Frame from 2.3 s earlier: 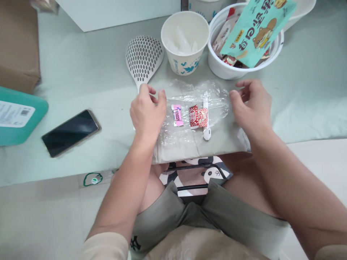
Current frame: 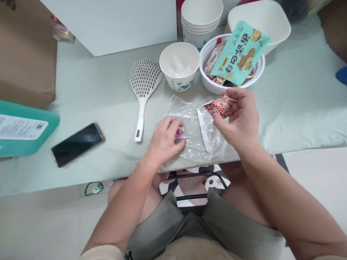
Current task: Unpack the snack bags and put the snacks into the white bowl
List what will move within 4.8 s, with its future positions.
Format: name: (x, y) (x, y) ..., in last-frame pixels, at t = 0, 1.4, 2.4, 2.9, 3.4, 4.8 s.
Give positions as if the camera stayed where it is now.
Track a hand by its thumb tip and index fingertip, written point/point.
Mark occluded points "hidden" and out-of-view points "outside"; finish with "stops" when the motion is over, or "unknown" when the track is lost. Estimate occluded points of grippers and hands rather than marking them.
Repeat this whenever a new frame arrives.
red and white patterned snack packet: hidden (236, 72) (222, 76) stops
small pink candy packet: (179, 134) (179, 134) (178, 134) (179, 134) (178, 130) (177, 127)
teal snack pouch with squirrel picture: (241, 53) (253, 47) (248, 49) (241, 50) (245, 55) (245, 55)
left hand: (180, 138)/(182, 129) (179, 138)/(182, 130) (180, 138)/(182, 130) (181, 138)/(183, 130) (180, 132)/(184, 122) (175, 128)/(177, 124)

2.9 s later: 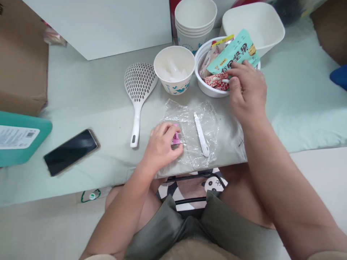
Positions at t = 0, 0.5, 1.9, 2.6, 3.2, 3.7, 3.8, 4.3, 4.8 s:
small pink candy packet: (176, 139) (174, 134) (174, 132) (215, 74) (203, 62) stops
left hand: (178, 142)/(180, 134) (177, 137)/(181, 126) (171, 133)/(173, 129) (175, 116)/(175, 115) (173, 116)/(170, 117) (170, 111)/(169, 109) (167, 112)/(170, 108) (173, 117)/(175, 110) (164, 115)/(166, 107)
right hand: (230, 80)/(220, 75) (209, 114)/(198, 108) (181, 133)/(177, 126) (227, 68)/(223, 65) (217, 52)/(218, 53) (202, 103)/(200, 111) (205, 110)/(198, 112) (206, 120)/(202, 114) (209, 117)/(206, 112)

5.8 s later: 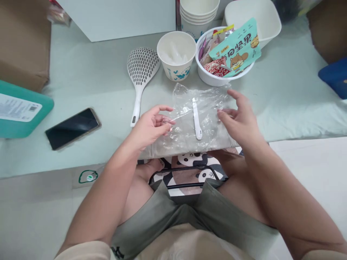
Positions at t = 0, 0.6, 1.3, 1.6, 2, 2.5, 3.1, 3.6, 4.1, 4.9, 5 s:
clear plastic wrap: (195, 119) (181, 122) (183, 121) (183, 119) (184, 119) (185, 126) (143, 116) (151, 120) (170, 121) (177, 109) (178, 111)
white utility knife: (197, 119) (197, 119) (197, 119) (197, 119) (197, 119) (197, 119) (198, 132) (219, 111) stops
left hand: (172, 128)/(172, 112) (159, 124)/(161, 114) (183, 153)/(190, 144) (187, 147)/(186, 150) (188, 146)/(187, 150) (185, 149)/(176, 156) (116, 102)/(112, 114) (101, 96)/(114, 99) (133, 95)/(127, 102) (155, 115)/(138, 90) (155, 115)/(140, 93)

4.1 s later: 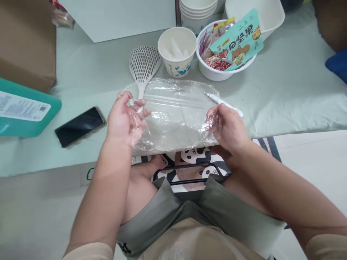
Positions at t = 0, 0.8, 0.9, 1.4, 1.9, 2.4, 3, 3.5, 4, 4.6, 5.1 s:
clear plastic wrap: (172, 116) (179, 104) (180, 106) (184, 104) (186, 107) (188, 115) (187, 119) (188, 119) (188, 119) (193, 119) (190, 133)
left hand: (136, 91)/(130, 98) (157, 110)/(140, 87) (157, 111)/(143, 89) (158, 113)/(153, 99) (155, 115)/(161, 111) (163, 132)/(165, 137) (157, 116)/(155, 113) (163, 122)/(161, 121) (159, 121)/(158, 122) (182, 133)/(184, 132) (178, 129)/(175, 128)
right hand: (218, 99)/(209, 117) (215, 105)/(215, 94) (214, 106)/(213, 96) (215, 110)/(216, 94) (216, 112)/(212, 101) (215, 117)/(210, 120) (215, 122)/(212, 125) (215, 122)/(213, 124) (215, 122)/(213, 124) (209, 124)/(209, 121) (203, 133)/(199, 135)

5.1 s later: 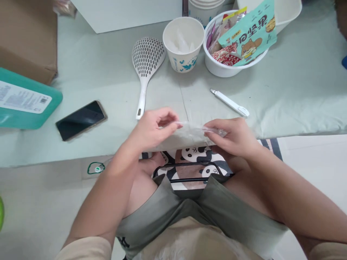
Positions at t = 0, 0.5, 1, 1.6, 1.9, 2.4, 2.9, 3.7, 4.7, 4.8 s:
clear plastic wrap: (193, 131) (186, 112) (185, 106) (189, 117) (193, 118) (198, 120) (195, 117) (195, 120) (198, 120) (199, 116)
left hand: (180, 126)/(178, 125) (164, 107)/(159, 102) (157, 101)/(152, 96) (195, 119)/(197, 126) (196, 124)/(198, 129) (190, 121)/(191, 120) (188, 123)/(188, 111) (183, 107)/(177, 112) (184, 128)/(176, 129) (184, 123)/(176, 122)
right hand: (206, 131)/(201, 133) (214, 117)/(216, 115) (217, 108)/(217, 104) (209, 113)/(208, 106) (214, 109)/(212, 104) (212, 107)/(210, 105) (206, 116)/(211, 115) (209, 116)/(219, 119) (222, 105)/(227, 104) (226, 100)/(233, 99)

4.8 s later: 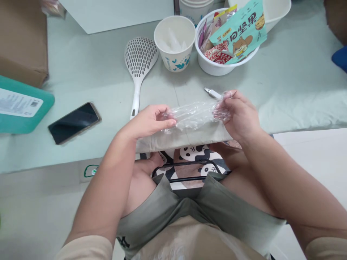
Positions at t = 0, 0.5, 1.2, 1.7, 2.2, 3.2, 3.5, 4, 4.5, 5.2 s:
clear plastic wrap: (193, 115) (187, 103) (183, 104) (179, 106) (174, 106) (177, 88) (176, 89) (178, 91) (179, 94) (173, 122)
left hand: (178, 123)/(170, 122) (166, 102)/(154, 95) (162, 100)/(156, 96) (160, 103)/(156, 97) (157, 101)/(153, 96) (149, 90)/(149, 86) (152, 82)/(153, 90) (153, 87)/(154, 90) (148, 81)/(147, 91) (167, 103)/(163, 94)
right hand: (219, 99)/(226, 98) (209, 112)/(216, 93) (207, 113)/(205, 112) (198, 116)/(198, 101) (194, 124)/(196, 126) (192, 93)/(198, 98) (193, 94)/(194, 95) (198, 92)/(198, 91) (205, 87)/(210, 91) (180, 105)/(179, 100)

